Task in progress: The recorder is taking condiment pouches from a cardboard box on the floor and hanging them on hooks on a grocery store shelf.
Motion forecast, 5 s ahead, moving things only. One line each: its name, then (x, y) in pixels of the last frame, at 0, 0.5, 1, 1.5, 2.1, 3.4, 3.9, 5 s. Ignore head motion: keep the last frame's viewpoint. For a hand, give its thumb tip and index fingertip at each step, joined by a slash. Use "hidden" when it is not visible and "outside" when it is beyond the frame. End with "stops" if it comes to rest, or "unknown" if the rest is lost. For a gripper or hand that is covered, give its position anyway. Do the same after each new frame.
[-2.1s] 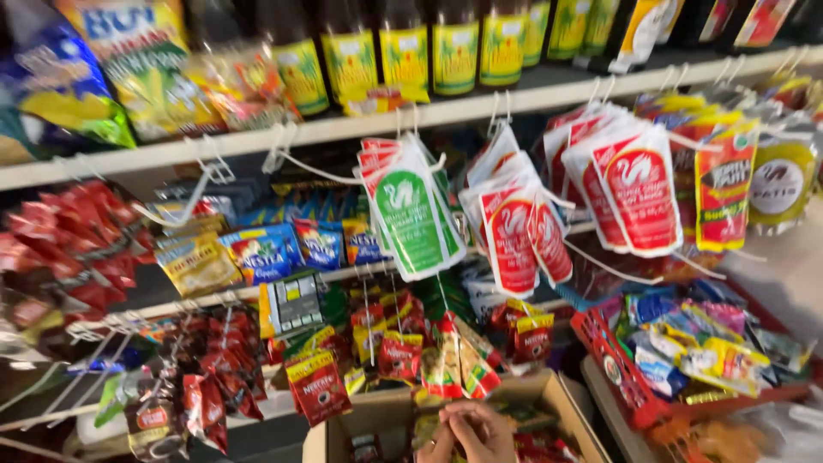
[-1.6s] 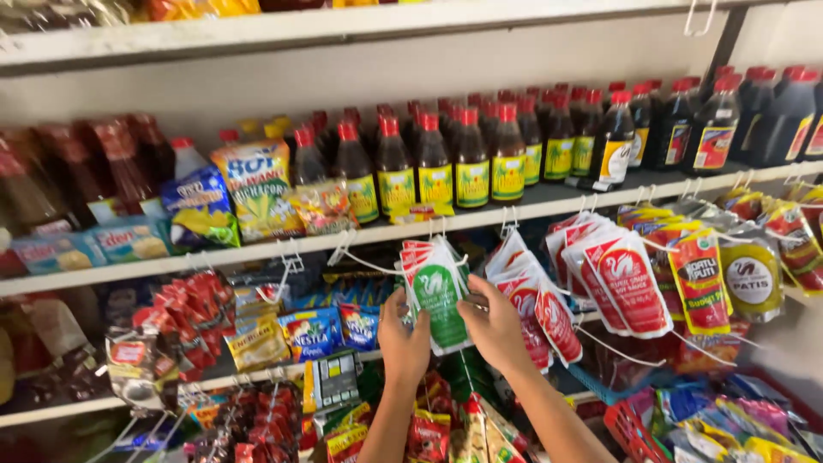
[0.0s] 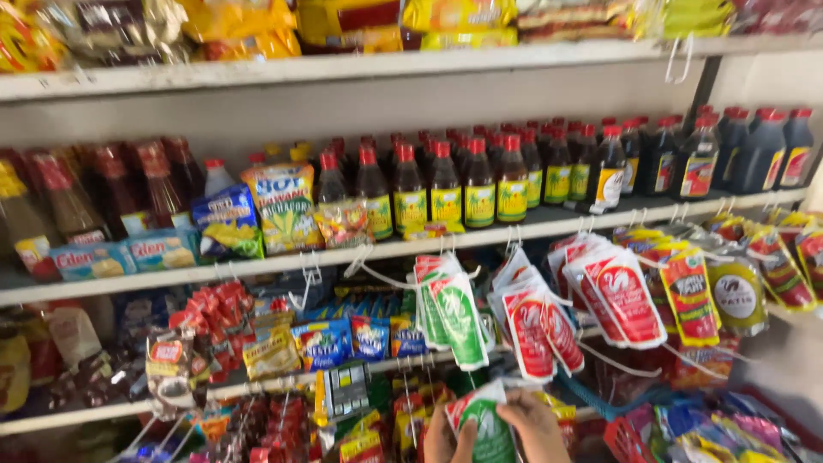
green vinegar pouch with red corner: (486, 431) outside outside outside hidden hidden hidden hidden
green vinegar pouch with red corner: (459, 319) (459, 319) (459, 319) (459, 319) (459, 319) (488, 347) outside outside

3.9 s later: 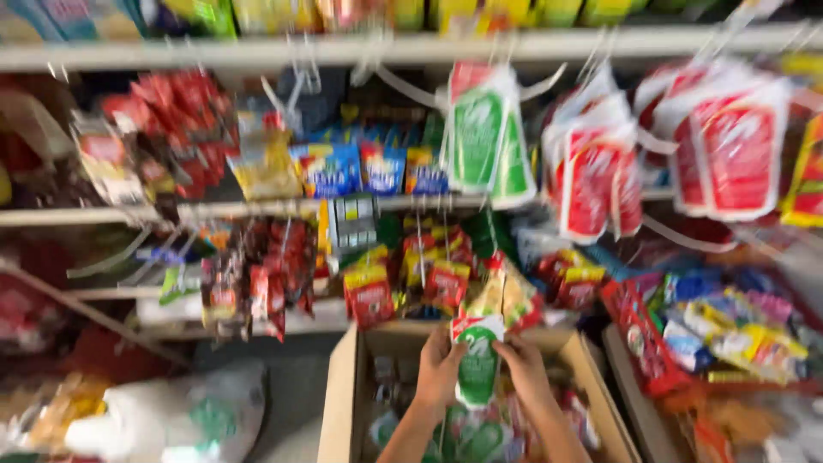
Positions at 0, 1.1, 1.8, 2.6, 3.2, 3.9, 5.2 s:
green vinegar pouch with red corner: (477, 361) (467, 394) hidden hidden hidden hidden hidden
green vinegar pouch with red corner: (475, 131) (475, 131) (474, 132) (496, 166) (523, 214) (488, 397) hidden
left hand: (463, 341)/(463, 330) (463, 379)/(455, 367) (492, 185)/(464, 157) (488, 148)/(493, 139) (505, 183)/(504, 159) (479, 382)/(474, 379) (506, 265)/(498, 256)
right hand: (495, 342)/(494, 349) (480, 386)/(478, 380) (502, 193)/(510, 168) (523, 162)/(532, 133) (549, 199)/(543, 180) (498, 391)/(502, 394) (511, 266)/(505, 257)

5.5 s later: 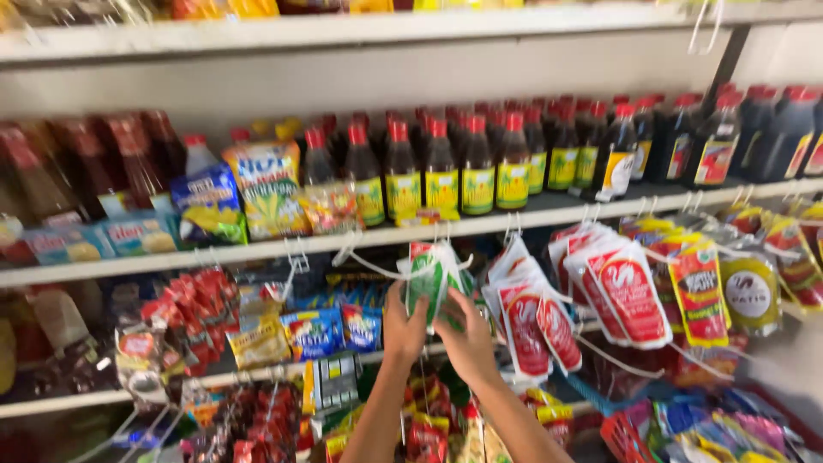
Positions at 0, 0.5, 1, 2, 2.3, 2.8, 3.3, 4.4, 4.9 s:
green vinegar pouch with red corner: (424, 283) (436, 305) (466, 323) outside outside outside hidden hidden hidden
green and white vinegar pouch: hidden hidden (430, 297) (430, 297) (430, 297) (430, 297) (430, 297) (455, 337) (460, 360)
left hand: (424, 298)/(407, 279) (430, 302)/(428, 298) (451, 311)/(448, 293) outside outside outside outside (449, 327)/(452, 324) (449, 337)/(442, 318)
right hand: (437, 322)/(448, 291) (450, 302)/(457, 283) (473, 294)/(468, 293) outside outside outside outside (460, 313)/(462, 312) (469, 326)/(465, 323)

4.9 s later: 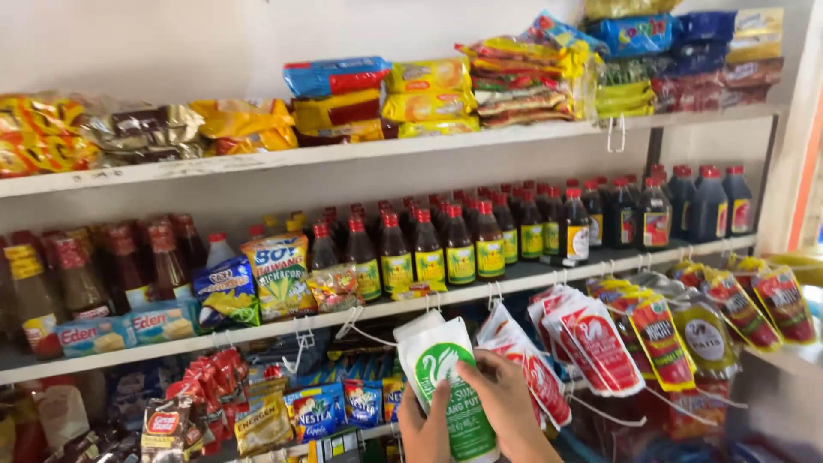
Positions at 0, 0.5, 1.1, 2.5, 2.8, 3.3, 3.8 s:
green and white vinegar pouch: (451, 392) outside outside hidden hidden hidden hidden
green and white vinegar pouch: (419, 327) (419, 327) (419, 327) (417, 322) (427, 338) (432, 356) (442, 340)
left hand: (444, 384)/(437, 368) outside outside (427, 360)/(399, 351) (431, 368)/(430, 365) (434, 377)/(434, 367) (448, 367)/(446, 350)
right hand: (460, 369)/(457, 367) outside outside (442, 362)/(458, 334) (446, 360)/(454, 345) (457, 370)/(458, 361) (476, 360)/(476, 346)

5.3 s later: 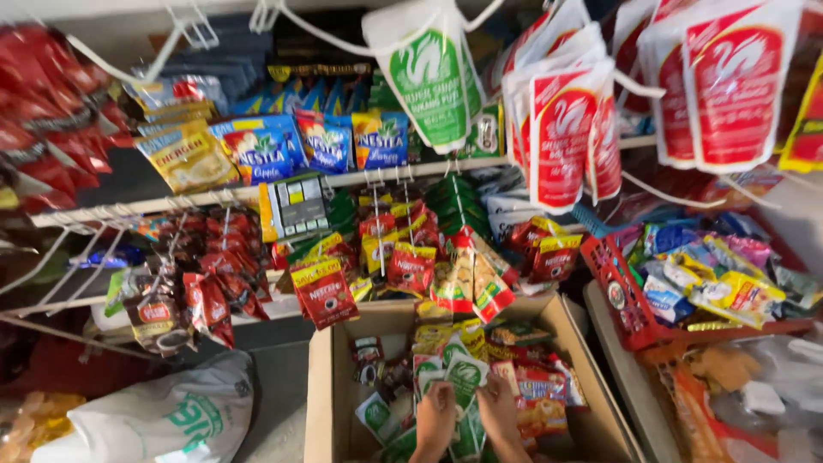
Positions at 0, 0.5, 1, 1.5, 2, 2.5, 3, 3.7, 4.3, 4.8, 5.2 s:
green and white vinegar pouch: (426, 71) (426, 71) (433, 94) (442, 155) (475, 179) (499, 191) (465, 350) (460, 391) hidden hidden hidden
green and white vinegar pouch: hidden hidden hidden (424, 47) (424, 47) (424, 47) (424, 47) (424, 47) (424, 47) (444, 59) (464, 146)
left hand: (452, 388)/(450, 385) (460, 227)/(454, 226) (416, 116)/(403, 101) (422, 153)/(426, 138) (457, 190)/(457, 159) (475, 223)/(476, 179) (450, 355)/(446, 346) (443, 422)/(445, 421) (454, 268)/(452, 258) (432, 102)/(420, 87) (433, 125)/(437, 115)
right hand: (478, 385)/(488, 375) (486, 227)/(490, 202) (441, 103)/(474, 59) (453, 131)/(451, 120) (513, 134)/(494, 127) (548, 152)/(521, 137) (485, 342)/(480, 340) (466, 420)/(466, 410) (475, 256)/(474, 237) (446, 100)/(469, 41) (444, 134)/(465, 89)

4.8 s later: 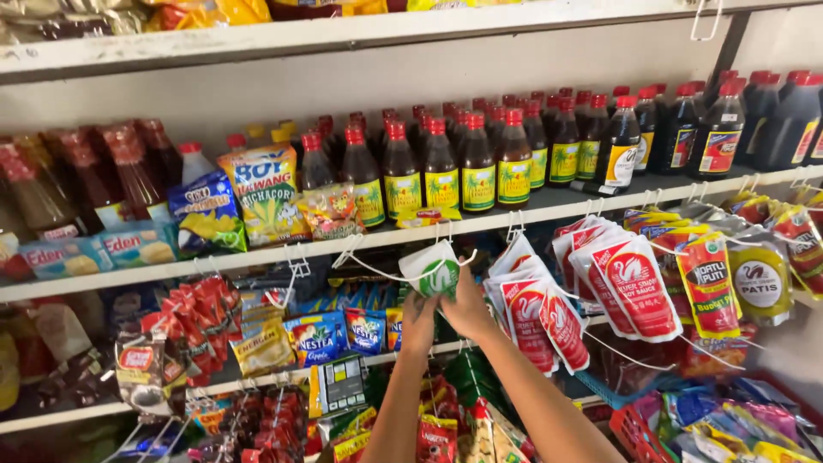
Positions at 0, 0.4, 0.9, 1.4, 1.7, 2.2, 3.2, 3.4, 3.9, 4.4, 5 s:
green and white vinegar pouch: (435, 275) (448, 318) (471, 339) (491, 378) (473, 442) outside hidden hidden hidden hidden hidden
green and white vinegar pouch: hidden (431, 268) (431, 268) (431, 268) (431, 268) (431, 268) (431, 268) (431, 268) (437, 276) (438, 286) (445, 294)
left hand: (433, 295)/(425, 286) (434, 310)/(437, 303) (446, 317)/(449, 303) (464, 342)/(459, 316) (460, 449)/(450, 425) outside outside (450, 353)/(434, 345) (424, 276)/(417, 272) (424, 270)/(420, 265) (429, 268)/(422, 267)
right hand: (442, 294)/(451, 261) (442, 315)/(452, 287) (461, 322)/(465, 288) (483, 353)/(484, 313) (480, 451)/(479, 424) outside outside/(472, 462) (455, 349)/(459, 331) (451, 276)/(457, 258) (445, 267)/(450, 264) (448, 253)/(452, 251)

